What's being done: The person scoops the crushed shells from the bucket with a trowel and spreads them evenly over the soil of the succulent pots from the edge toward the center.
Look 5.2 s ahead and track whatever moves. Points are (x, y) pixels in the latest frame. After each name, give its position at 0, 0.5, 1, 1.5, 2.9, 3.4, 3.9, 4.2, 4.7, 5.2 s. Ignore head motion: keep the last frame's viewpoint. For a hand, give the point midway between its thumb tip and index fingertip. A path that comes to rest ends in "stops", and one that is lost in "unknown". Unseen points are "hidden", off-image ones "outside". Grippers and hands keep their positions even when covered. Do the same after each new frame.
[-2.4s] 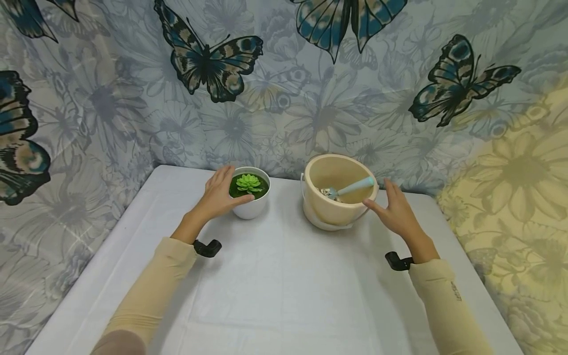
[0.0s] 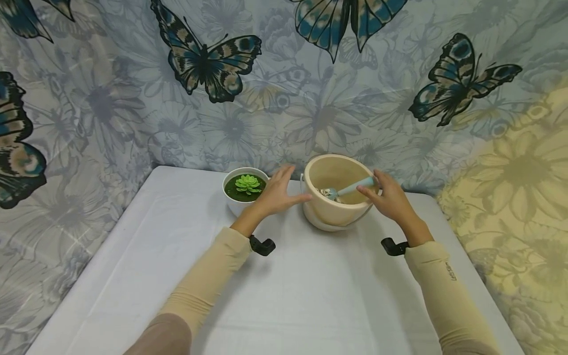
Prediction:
light blue trowel: (348, 188) (349, 189) (347, 189) (343, 181) (337, 178) (332, 178) (333, 179) stops
right hand: (376, 178) (375, 180) (376, 179) (364, 167) (351, 161) (343, 162) (343, 164) (346, 162) stops

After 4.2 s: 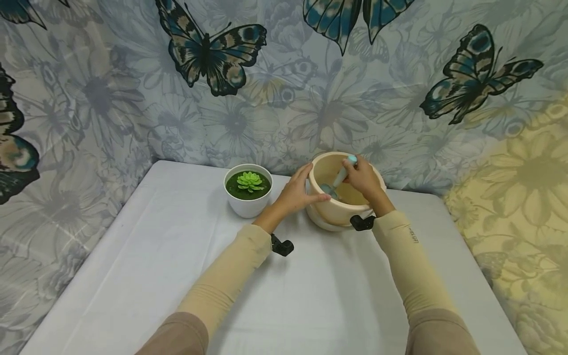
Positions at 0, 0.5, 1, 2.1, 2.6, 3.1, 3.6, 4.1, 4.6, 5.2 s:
light blue trowel: (339, 178) (342, 179) (341, 181) (347, 179) (351, 176) (359, 173) (363, 172) (364, 171) (363, 168) (354, 161)
scoop of crushed shells: hidden hidden hidden (326, 187) (328, 185) (332, 177) (336, 175) (337, 176) (336, 173) (326, 167)
right hand: (352, 160) (356, 160) (355, 163) (369, 159) (375, 157) (392, 155) (400, 155) (402, 155) (401, 152) (392, 144)

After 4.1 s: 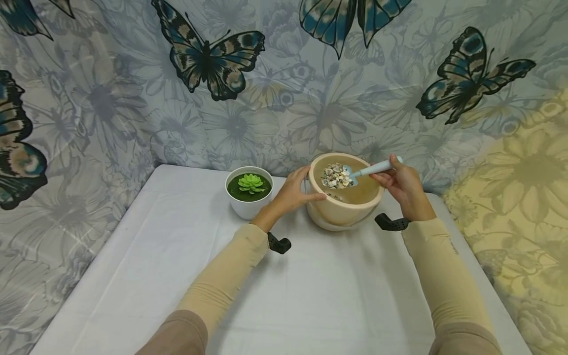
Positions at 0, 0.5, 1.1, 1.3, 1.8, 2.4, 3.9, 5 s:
light blue trowel: (362, 172) (361, 169) (353, 162) (348, 160) (336, 158) (322, 157) (287, 160) (277, 165)
scoop of crushed shells: (335, 177) (335, 174) (325, 168) (321, 166) (310, 164) (296, 163) (262, 167) (254, 174)
right hand: (399, 155) (398, 152) (389, 145) (385, 144) (373, 141) (358, 140) (319, 142) (308, 145)

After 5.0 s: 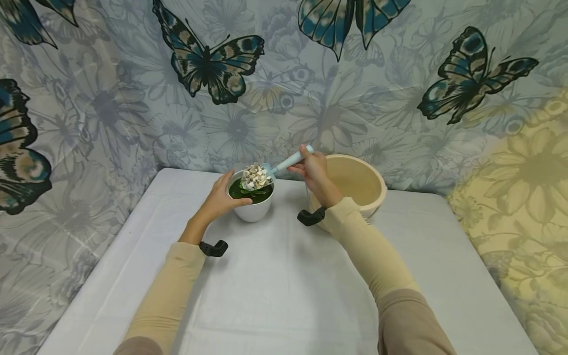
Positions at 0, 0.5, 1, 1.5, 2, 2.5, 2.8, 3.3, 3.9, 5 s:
light blue trowel: (278, 168) (274, 169) (273, 168) (271, 169) (272, 169) (270, 169) (266, 170) stops
scoop of crushed shells: (255, 177) (252, 179) (251, 180) (250, 182) (249, 182) (248, 182) (244, 184) stops
right hand: (308, 147) (302, 148) (299, 146) (297, 144) (296, 147) (292, 150) (288, 151) (290, 152) (290, 151) (284, 155)

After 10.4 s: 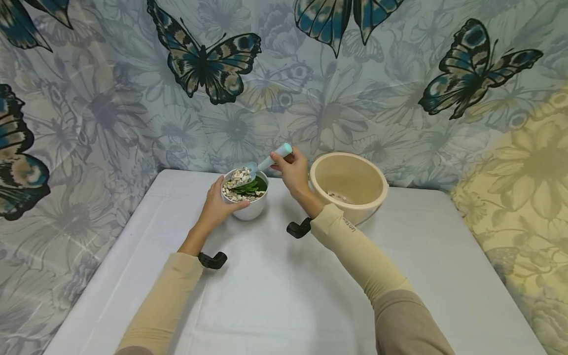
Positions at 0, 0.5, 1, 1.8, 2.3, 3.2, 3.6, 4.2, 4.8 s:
scoop of crushed shells: (238, 178) (234, 181) (235, 180) (232, 182) (233, 183) (230, 184) stops

